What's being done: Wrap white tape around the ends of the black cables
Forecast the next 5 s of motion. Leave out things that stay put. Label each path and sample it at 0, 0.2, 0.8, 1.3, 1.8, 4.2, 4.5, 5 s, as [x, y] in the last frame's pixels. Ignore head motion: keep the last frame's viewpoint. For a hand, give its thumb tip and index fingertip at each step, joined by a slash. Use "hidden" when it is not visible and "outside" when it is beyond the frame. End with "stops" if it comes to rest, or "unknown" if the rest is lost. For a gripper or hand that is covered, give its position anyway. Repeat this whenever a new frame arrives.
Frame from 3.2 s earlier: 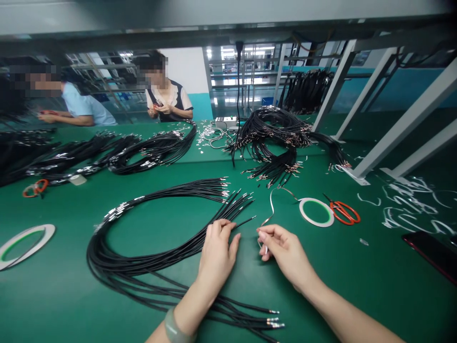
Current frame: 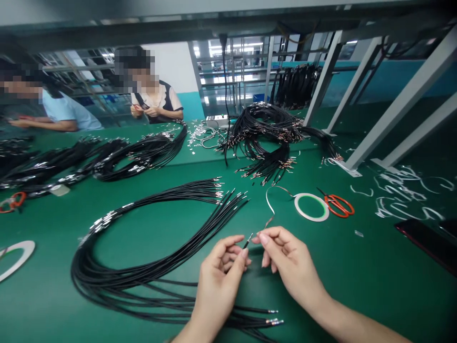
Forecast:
black cable: [246, 245] [244, 245] [247, 249] [252, 248] [249, 248] [233, 247] [231, 247] [236, 245]
white tape strip: [271, 212] [271, 213] [271, 214] [273, 216] [272, 217] [257, 209] [257, 209] [264, 211]
left hand: [247, 253]/[243, 240] [244, 256]/[241, 239] [244, 259]/[246, 245] [246, 261]/[255, 244] [248, 256]/[252, 243] [241, 247]/[242, 244] [242, 249]/[241, 243] [240, 248]/[231, 238]
right hand: [264, 238]/[259, 240] [256, 248]/[252, 252] [255, 247]/[253, 255] [256, 245]/[256, 255] [255, 246]/[252, 253] unknown

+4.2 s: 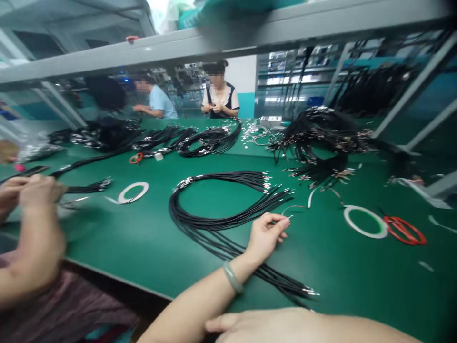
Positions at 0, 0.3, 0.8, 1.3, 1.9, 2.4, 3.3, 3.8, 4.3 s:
left hand: [290, 221]/[289, 222] [291, 222]/[289, 220] [289, 222]/[280, 214] [290, 221]/[285, 223] [290, 221]/[289, 229] [291, 219]/[288, 222] [290, 222]/[284, 223] [291, 221]/[288, 227] [289, 219]/[289, 230]

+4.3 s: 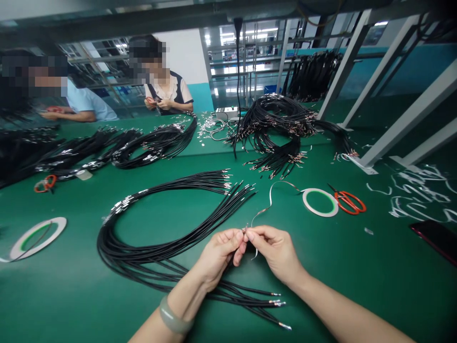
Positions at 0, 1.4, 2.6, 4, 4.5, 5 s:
black cable: [243, 232] [242, 235] [248, 234] [258, 296] hidden hidden
white tape strip: [268, 207] [266, 209] [278, 202] [280, 201] [282, 202] [274, 209]
left hand: [246, 231]/[249, 243] [247, 238]/[241, 252] [249, 240]/[251, 237] [271, 342]/[256, 273] unknown
right hand: [250, 235]/[243, 234] [247, 235]/[245, 235] [260, 221]/[260, 210] [276, 218]/[277, 206] [280, 216]/[279, 206] [272, 221]/[274, 207]

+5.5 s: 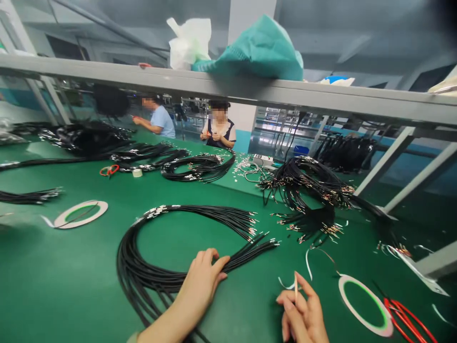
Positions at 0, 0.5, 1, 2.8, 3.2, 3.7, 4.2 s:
black cable: [246, 257] [227, 251] [230, 253] [236, 264] stops
black cable: hidden hidden hidden [255, 293] [259, 283] [259, 288] [259, 287]
white tape strip: [296, 284] [292, 273] [287, 262] hidden [290, 268] [285, 268] [284, 270]
left hand: [221, 272]/[229, 259] [211, 265]/[212, 263] [217, 290]/[222, 286] [241, 300]/[245, 301] [254, 284]/[249, 300] [253, 289]/[249, 309] [254, 289]/[256, 303]

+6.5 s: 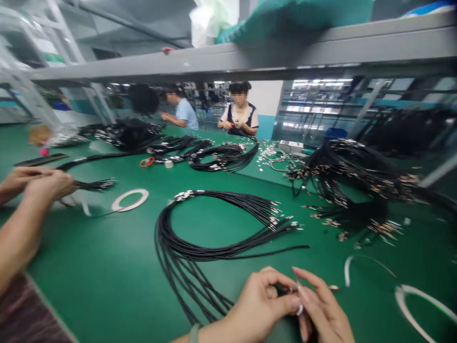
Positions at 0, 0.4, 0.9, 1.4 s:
black cable: [289, 291] [285, 280] [281, 276] [279, 279]
white tape strip: [303, 291] [327, 284] stops
left hand: [305, 305]/[301, 291] [296, 286]/[300, 298] [288, 277]/[284, 263] [290, 280]/[279, 266]
right hand: [303, 289]/[294, 273] [299, 287]/[287, 270] [297, 286]/[285, 269] [292, 292]/[279, 266]

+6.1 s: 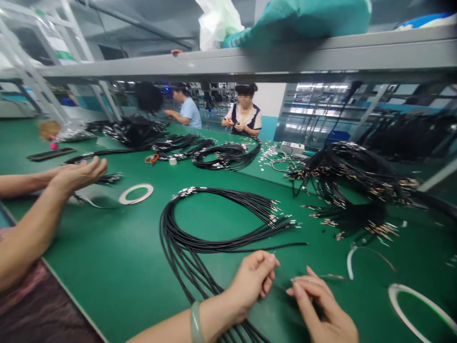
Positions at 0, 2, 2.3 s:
black cable: [273, 267] [284, 275] [285, 278]
left hand: [279, 258]/[281, 269] [288, 282]/[279, 270] [286, 283]/[281, 271]
right hand: [298, 294]/[293, 294] [299, 285]/[295, 291] [295, 283]/[292, 297]

